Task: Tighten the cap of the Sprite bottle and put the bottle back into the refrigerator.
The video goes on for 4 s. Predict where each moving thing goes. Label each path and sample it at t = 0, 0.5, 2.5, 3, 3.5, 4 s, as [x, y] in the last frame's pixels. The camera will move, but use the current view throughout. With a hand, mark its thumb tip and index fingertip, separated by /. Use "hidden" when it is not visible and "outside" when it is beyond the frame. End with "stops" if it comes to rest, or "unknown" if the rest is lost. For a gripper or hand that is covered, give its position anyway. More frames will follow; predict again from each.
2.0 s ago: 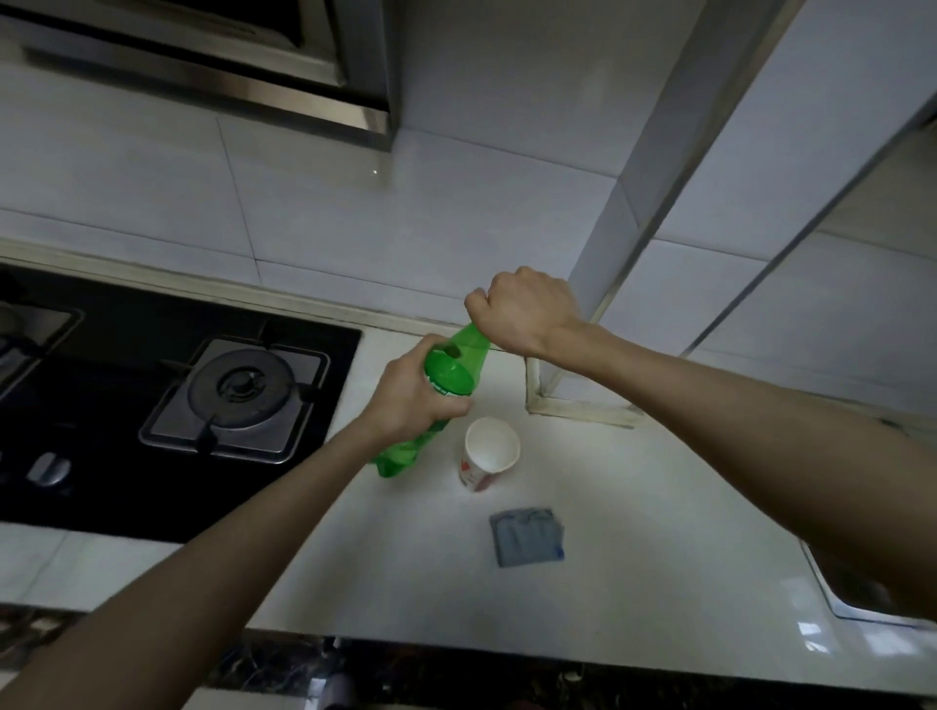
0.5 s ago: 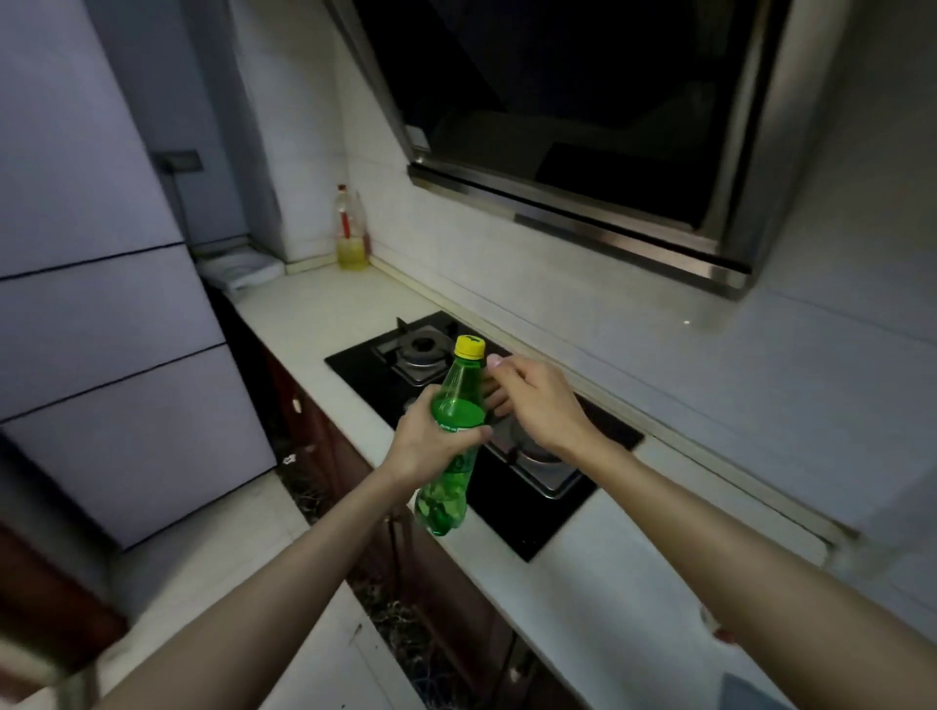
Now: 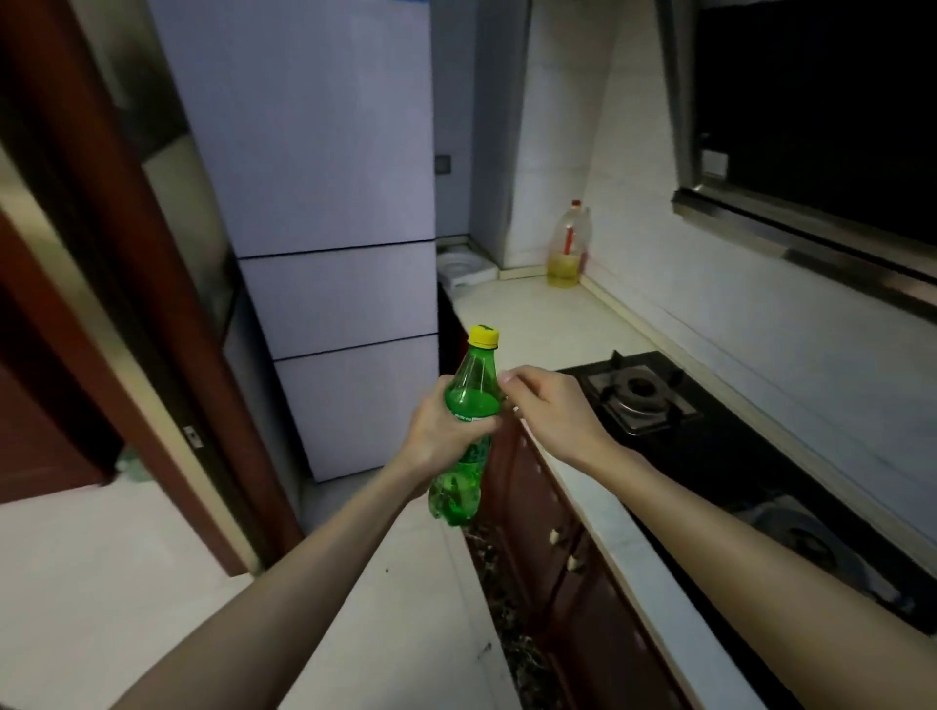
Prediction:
green Sprite bottle with yellow cap: [467, 429] [328, 352] hidden [221, 262] [224, 278] [268, 283]
pale lavender upper refrigerator door: [315, 124] [315, 124] hidden [249, 137] [244, 131] [284, 141]
left hand: [504, 422]/[479, 392] [355, 336]/[330, 328] unknown
right hand: [501, 369]/[493, 390] [349, 319]/[340, 319] unknown

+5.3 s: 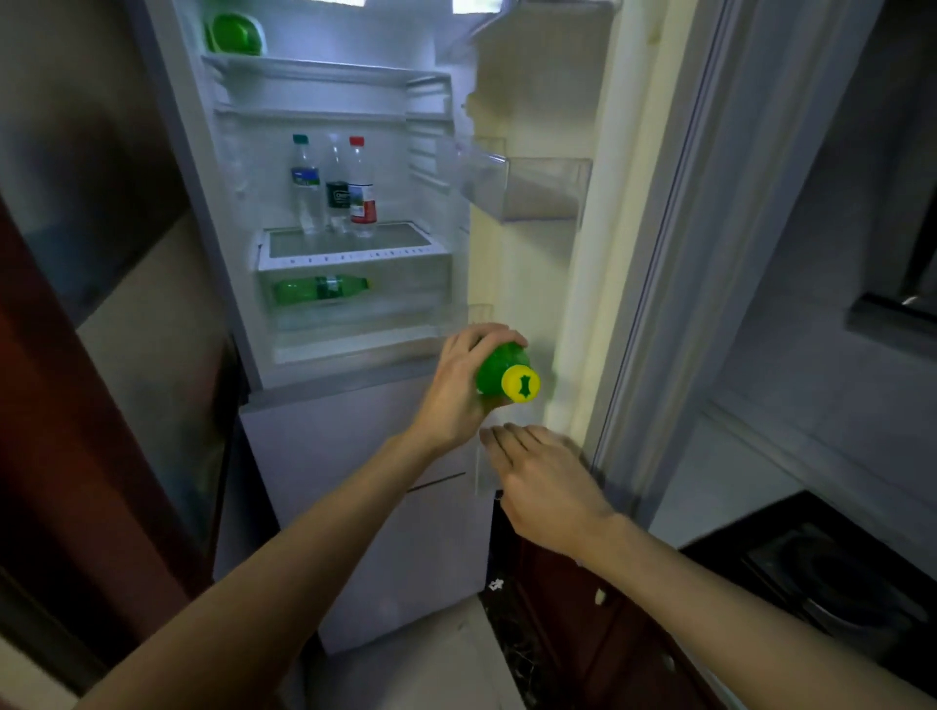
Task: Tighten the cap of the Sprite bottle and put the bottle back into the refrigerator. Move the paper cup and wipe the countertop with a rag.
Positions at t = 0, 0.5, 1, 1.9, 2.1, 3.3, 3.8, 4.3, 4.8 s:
green Sprite bottle with yellow cap: [501, 372] [500, 380] [481, 389] [499, 385] [499, 385] hidden hidden hidden hidden
pale lavender upper refrigerator door: [630, 249] [646, 245] [645, 223] [612, 245] [604, 254] [361, 232] [350, 216] [357, 212] [357, 225]
left hand: [512, 399]/[518, 345] [482, 398]/[523, 373] [475, 387]/[501, 376] [517, 430]/[531, 400] [516, 450]/[530, 413] [245, 422]/[254, 384] [234, 361]/[237, 351] [230, 355]/[240, 345] [341, 367]/[347, 366]
right hand: [518, 494]/[501, 437] [518, 490]/[502, 436] [508, 501]/[492, 436] [716, 339]/[757, 267] [672, 360]/[728, 284] [197, 295]/[223, 229] [263, 295]/[228, 254] [276, 291]/[239, 268] [370, 347]/[368, 341]

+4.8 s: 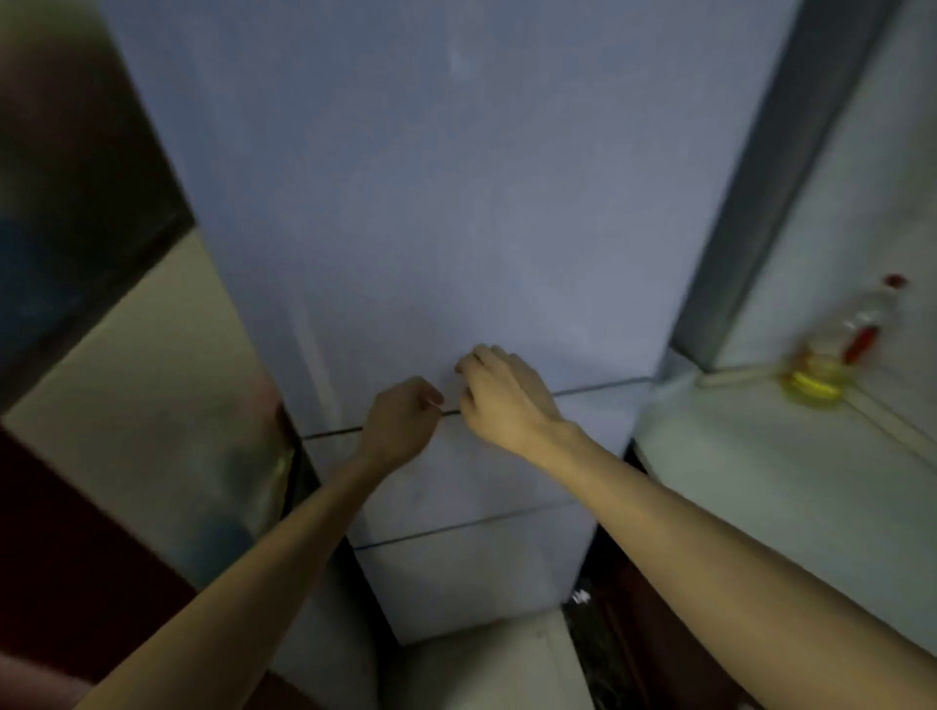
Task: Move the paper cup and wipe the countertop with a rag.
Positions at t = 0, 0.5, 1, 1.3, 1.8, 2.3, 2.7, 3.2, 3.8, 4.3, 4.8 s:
left hand: [428, 407]/[436, 403] [754, 572]/[737, 569] unknown
right hand: [471, 388]/[468, 374] outside unknown

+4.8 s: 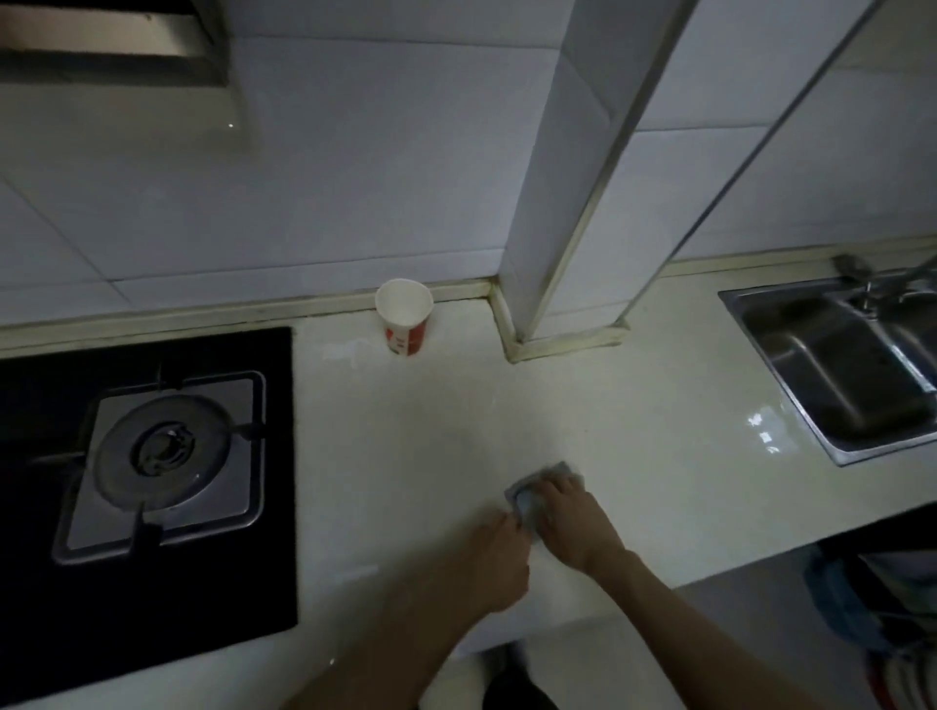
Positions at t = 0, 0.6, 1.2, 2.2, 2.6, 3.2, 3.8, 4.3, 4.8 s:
folded blue-gray rag: [542, 495] [544, 498] [656, 541] [788, 485] [752, 385] [701, 291] [766, 404] [798, 506] [755, 465]
left hand: [519, 551]/[521, 516] [629, 668]/[600, 613] [630, 658]/[606, 586] [786, 590]/[764, 533] [784, 565]/[756, 534] [769, 500]/[743, 484] [772, 515]/[747, 486] [782, 601]/[756, 551] [773, 553]/[751, 518]
right hand: [539, 519]/[534, 502] [587, 574]/[547, 518] [688, 623]/[658, 555] [800, 539]/[791, 480] [754, 418]/[752, 381] [700, 316]/[697, 291] [774, 445]/[765, 404] [804, 565]/[788, 512] [758, 517]/[746, 467]

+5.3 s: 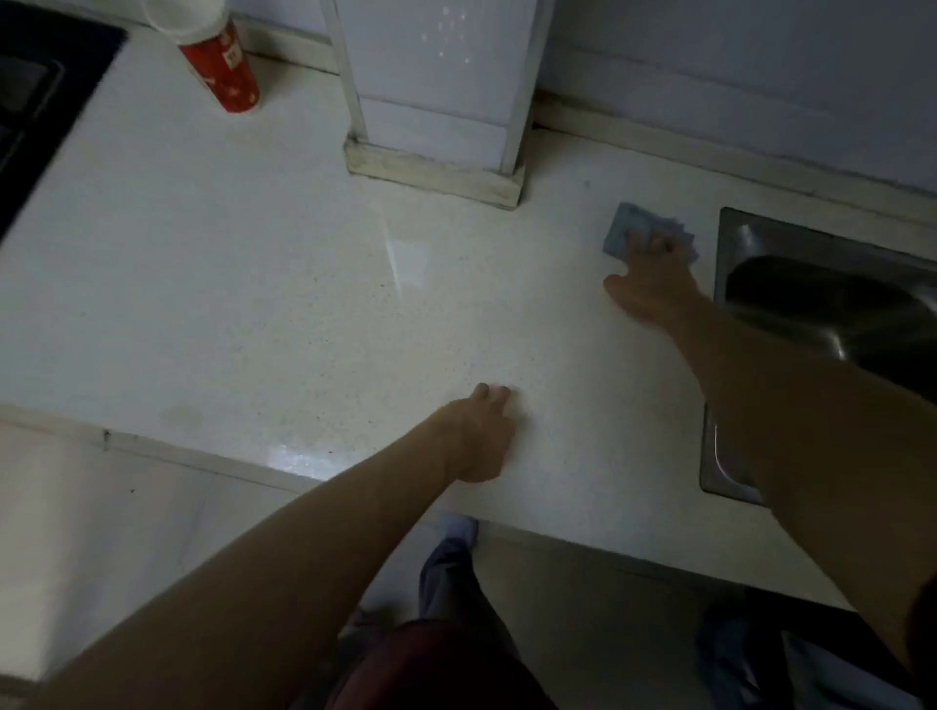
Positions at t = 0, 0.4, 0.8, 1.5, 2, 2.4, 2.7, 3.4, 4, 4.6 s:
folded blue-gray rag: [649, 237] [628, 170] [566, 158] [528, 426] [423, 477] [451, 361] [482, 252] [350, 194] [457, 260] [427, 321]
left hand: [493, 445]/[492, 424] [485, 461]/[500, 419] [480, 479]/[497, 420] [413, 531]/[426, 493] [340, 547]/[353, 502] [341, 496]/[358, 433] [321, 435]/[346, 387] [330, 442]/[347, 389] [295, 460]/[314, 416] [221, 496]/[247, 427]
right hand: [608, 277]/[634, 231] [586, 203]/[616, 160] [534, 211]/[546, 156] [497, 490]/[512, 419] [371, 550]/[408, 469] [418, 421]/[439, 353] [454, 308]/[471, 245] [322, 259]/[331, 191] [416, 314]/[448, 250] [391, 379]/[420, 312]

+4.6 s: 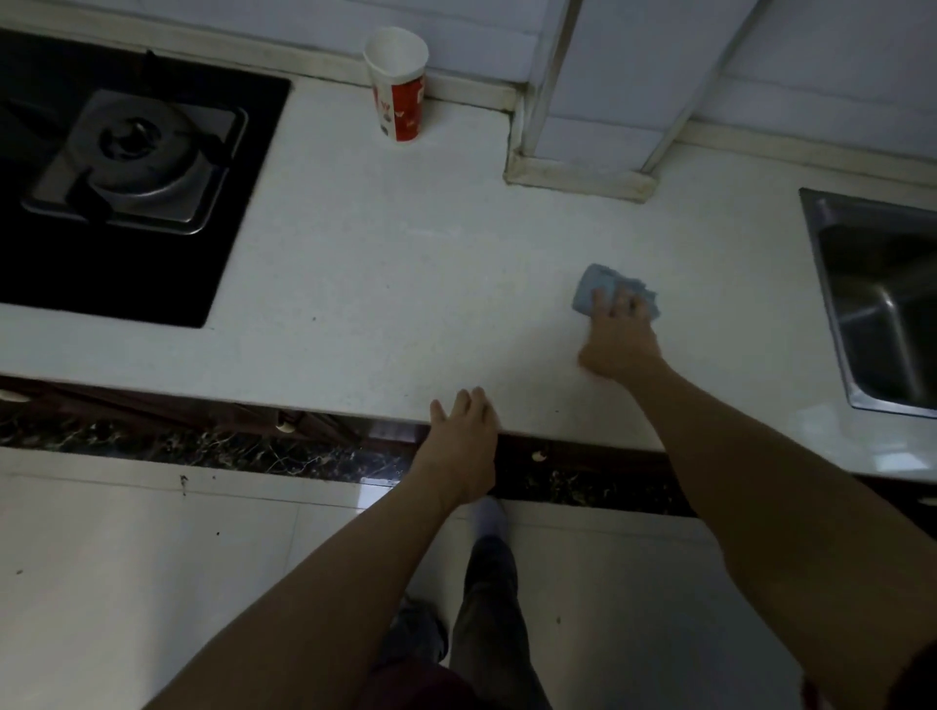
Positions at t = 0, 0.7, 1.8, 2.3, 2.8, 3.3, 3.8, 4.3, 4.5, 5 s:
folded blue-gray rag: [615, 294] [615, 411] [469, 225] [474, 115] [456, 127] [394, 268] [360, 362] [329, 334] [358, 285] [397, 167]
left hand: [483, 458]/[485, 399] [471, 463]/[485, 406] [419, 320]/[413, 279] [407, 283]/[407, 297] [398, 302]/[407, 269] [295, 414]/[302, 388] [214, 422]/[235, 398] [248, 407]/[261, 376] [266, 374]/[282, 341] [276, 319]/[290, 313]
right hand: [584, 348]/[603, 288] [558, 455]/[604, 400] [451, 280]/[457, 218] [456, 161]/[466, 111] [431, 182]/[448, 132] [373, 340]/[388, 269] [312, 424]/[351, 360] [282, 387]/[318, 330] [319, 338]/[347, 275] [366, 217]/[384, 161]

